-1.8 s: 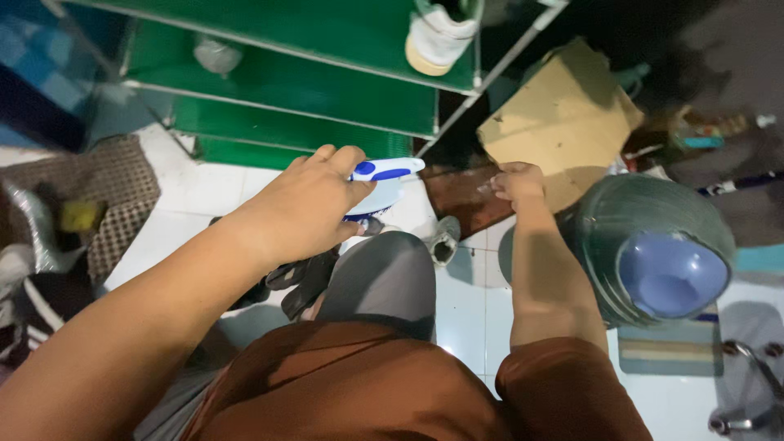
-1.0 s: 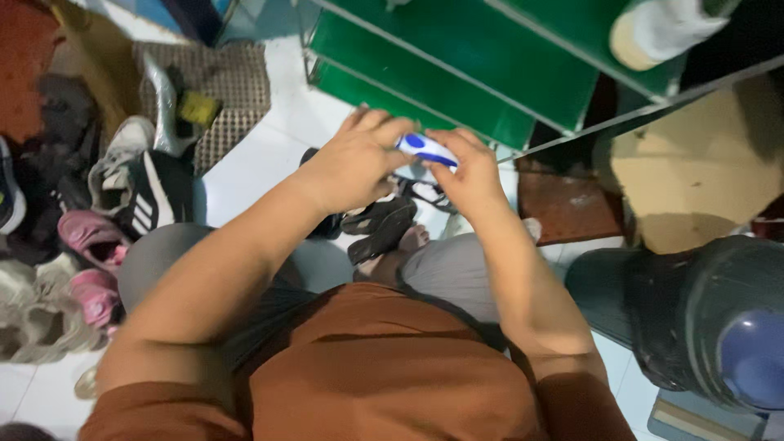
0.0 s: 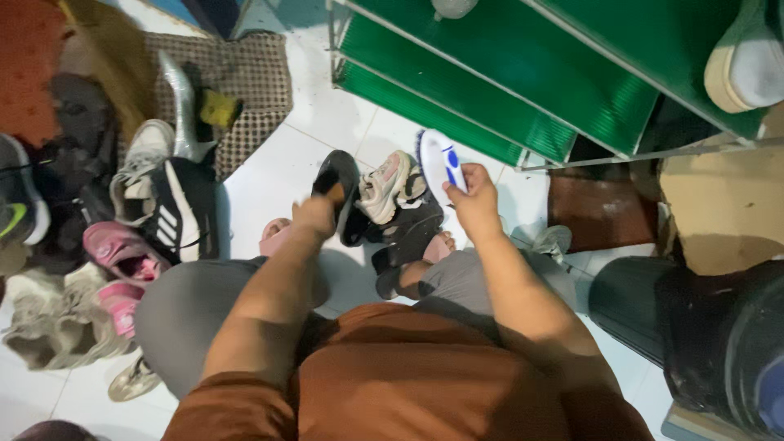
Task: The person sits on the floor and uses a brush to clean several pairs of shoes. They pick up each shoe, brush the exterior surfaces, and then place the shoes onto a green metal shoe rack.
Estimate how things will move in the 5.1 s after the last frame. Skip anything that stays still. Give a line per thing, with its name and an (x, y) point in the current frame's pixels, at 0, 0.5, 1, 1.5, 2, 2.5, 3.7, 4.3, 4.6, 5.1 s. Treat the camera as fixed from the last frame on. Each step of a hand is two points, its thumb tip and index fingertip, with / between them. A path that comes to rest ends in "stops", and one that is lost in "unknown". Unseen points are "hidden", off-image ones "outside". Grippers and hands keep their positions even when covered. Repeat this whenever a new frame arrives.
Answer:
white and blue scrub brush: (441, 165) (407, 181) (358, 201) (475, 135) (454, 141) (409, 163) (429, 142) (421, 131) (452, 96) (530, 89)
black heeled shoe with tan lining: (333, 190) (265, 169) (326, 202) (352, 187) (368, 192) (390, 210) (400, 216) (388, 222) (396, 209) (400, 198)
left hand: (326, 217)/(327, 213) (258, 216)/(260, 172) (288, 285)/(305, 249) (310, 286)/(318, 274) (331, 277)/(337, 272) (358, 290)/(356, 287) (364, 285)/(361, 283) (367, 286)/(364, 284) (359, 284)/(354, 283) (352, 285)/(347, 282)
right hand: (444, 185)/(456, 168) (406, 203)/(420, 171) (380, 221)/(403, 162) (470, 179)/(496, 139) (454, 178)/(476, 130) (431, 199)/(438, 144) (453, 187)/(465, 121) (430, 210)/(419, 195) (415, 213)/(428, 155) (486, 136)/(501, 110)

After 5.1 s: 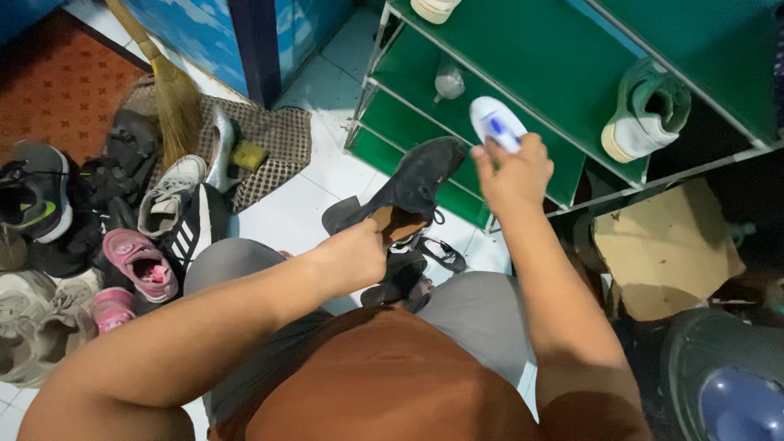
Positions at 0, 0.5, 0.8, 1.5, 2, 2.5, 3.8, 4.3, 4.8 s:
white and blue scrub brush: (497, 126) (392, 174) (374, 174) (496, 112) (451, 150) (478, 158) (387, 228) (389, 219) (384, 193)
black heeled shoe with tan lining: (407, 194) (385, 219) (383, 217) (395, 180) (386, 186) (391, 206) (341, 139) (336, 154) (369, 132)
left hand: (358, 266)/(354, 265) (361, 260)/(361, 257) (366, 249)/(372, 249) (360, 252)/(354, 252) (339, 249)/(335, 248) (343, 264)/(341, 261) (304, 116)/(326, 125) (300, 119)/(311, 138) (324, 83)/(323, 117)
right hand: (469, 155)/(479, 140) (408, 191)/(392, 144) (396, 190)/(391, 138) (479, 135)/(516, 113) (451, 172)/(487, 159) (466, 173)/(497, 165) (400, 234)/(398, 230) (397, 220)/(404, 207) (390, 216)/(396, 206)

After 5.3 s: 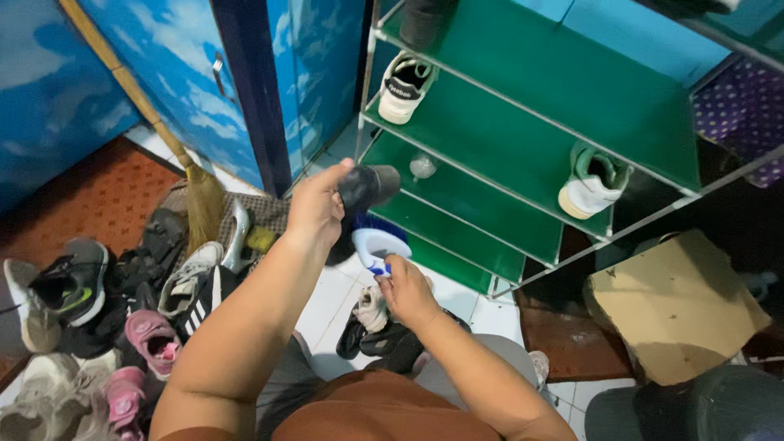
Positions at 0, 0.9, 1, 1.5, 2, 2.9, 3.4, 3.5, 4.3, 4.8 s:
white and blue scrub brush: (380, 245) (417, 266) (419, 265) (465, 206) (468, 208) (458, 218) (455, 238) (456, 243) (422, 277) (428, 290)
black heeled shoe with tan lining: (359, 198) (523, 88) (541, 55) (499, 30) (507, 29) (497, 23) (469, 35) (469, 35) hidden hidden
left hand: (344, 165)/(342, 174) (456, 180)/(467, 163) (474, 149)/(483, 135) (446, 82)/(477, 62) (465, 56)/(490, 39) (453, 95)/(489, 63) (400, 161)/(432, 118) (367, 184)/(393, 138) (255, 287)/(243, 236) (346, 317)/(345, 289)
right hand: (382, 276)/(391, 259) (420, 283)/(430, 274) (421, 280)/(431, 271) (479, 213)/(492, 194) (478, 212)/(493, 195) (467, 216)/(482, 204) (462, 241)/(478, 227) (465, 251)/(480, 236) (425, 286)/(441, 283) (430, 297)/(444, 295)

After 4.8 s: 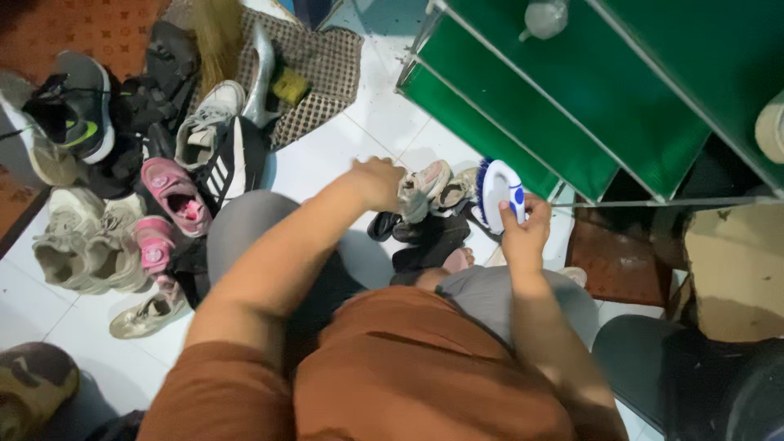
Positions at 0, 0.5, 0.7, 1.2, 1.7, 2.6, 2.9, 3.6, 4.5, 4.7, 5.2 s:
white and blue scrub brush: (500, 195) (493, 213) (488, 217) (506, 209) (533, 177) (527, 143) (557, 157) (476, 168) (533, 135) (503, 121) (505, 139)
pink and white sneaker: (423, 190) (418, 194) (415, 195) (419, 174) (446, 128) (421, 164) (432, 163) (440, 197) (443, 161) (434, 148) (428, 141)
left hand: (398, 213)/(398, 177) (402, 232)/(393, 194) (403, 233)/(402, 203) (418, 186)/(407, 167) (412, 178)/(404, 149) (393, 196)/(376, 175) (391, 208)/(382, 183) (423, 221)/(426, 209) (396, 193)/(404, 180) (385, 188)/(394, 172) (400, 188)/(385, 166)
right hand: (501, 204)/(518, 205) (499, 222)/(514, 220) (497, 225)/(509, 224) (511, 214)/(521, 220) (529, 193)/(540, 190) (513, 164)/(546, 147) (545, 174)/(573, 166) (490, 187)/(509, 154) (552, 140)/(566, 122) (509, 154)/(541, 136) (507, 163)/(532, 151)

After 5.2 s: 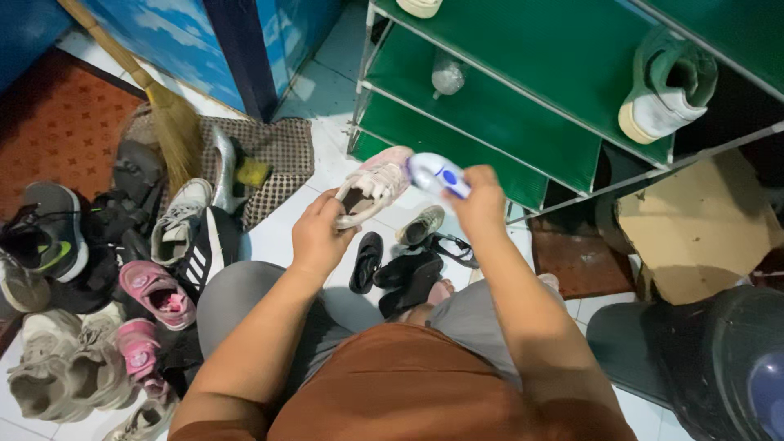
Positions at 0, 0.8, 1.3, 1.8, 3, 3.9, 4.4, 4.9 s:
white and blue scrub brush: (436, 175) (409, 193) (402, 146) (401, 160) (448, 196) (489, 172) (432, 202) (503, 181)
pink and white sneaker: (372, 186) (359, 193) (369, 202) (363, 162) (395, 193) (409, 199) (404, 216) (427, 178)
left hand: (357, 230)/(340, 213) (356, 197)/(349, 180) (357, 156)/(366, 165) (344, 143)/(351, 148) (401, 214)/(388, 169) (388, 274)/(400, 266) (394, 286)/(400, 285) (402, 253)/(408, 255)
right hand: (443, 194)/(459, 180) (413, 200)/(413, 191) (395, 186)/(407, 159) (394, 216)/(412, 197) (453, 214)/(464, 180) (491, 191)/(498, 161) (452, 217)/(451, 183) (506, 183)/(523, 167)

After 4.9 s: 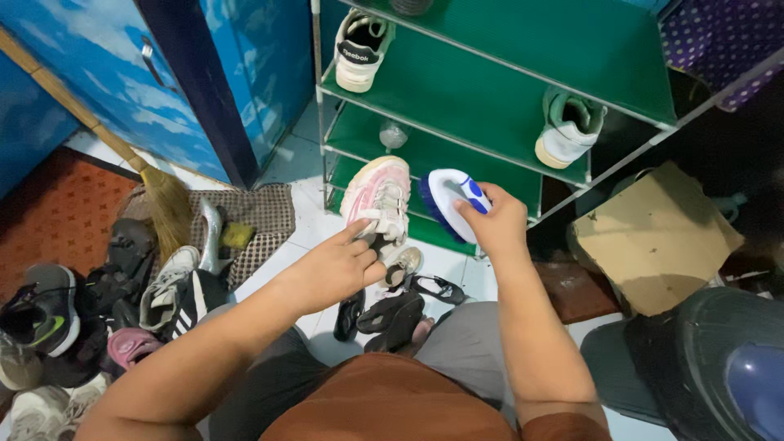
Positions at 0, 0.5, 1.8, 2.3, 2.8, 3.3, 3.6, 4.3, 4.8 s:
white and blue scrub brush: (454, 202) (462, 238) (437, 269) (442, 264) (444, 257) (444, 258) (412, 253) (388, 256) (380, 262)
pink and white sneaker: (376, 202) (377, 200) (365, 167) (354, 164) (344, 161) stops
left hand: (363, 273)/(368, 273) (356, 258)/(365, 257) (362, 182)/(365, 176) (358, 191)/(358, 188) (369, 277)/(375, 251) (340, 346)/(348, 322) (340, 360)/(342, 334) (215, 290)/(197, 284) (222, 311)/(177, 317)
right hand: (456, 203)/(470, 189) (461, 240)/(477, 233) (438, 273)/(446, 264) (443, 271)/(453, 260) (445, 264)/(455, 255) (446, 265)/(457, 258) (416, 260)/(424, 253) (393, 265)/(401, 257) (386, 270)/(393, 263)

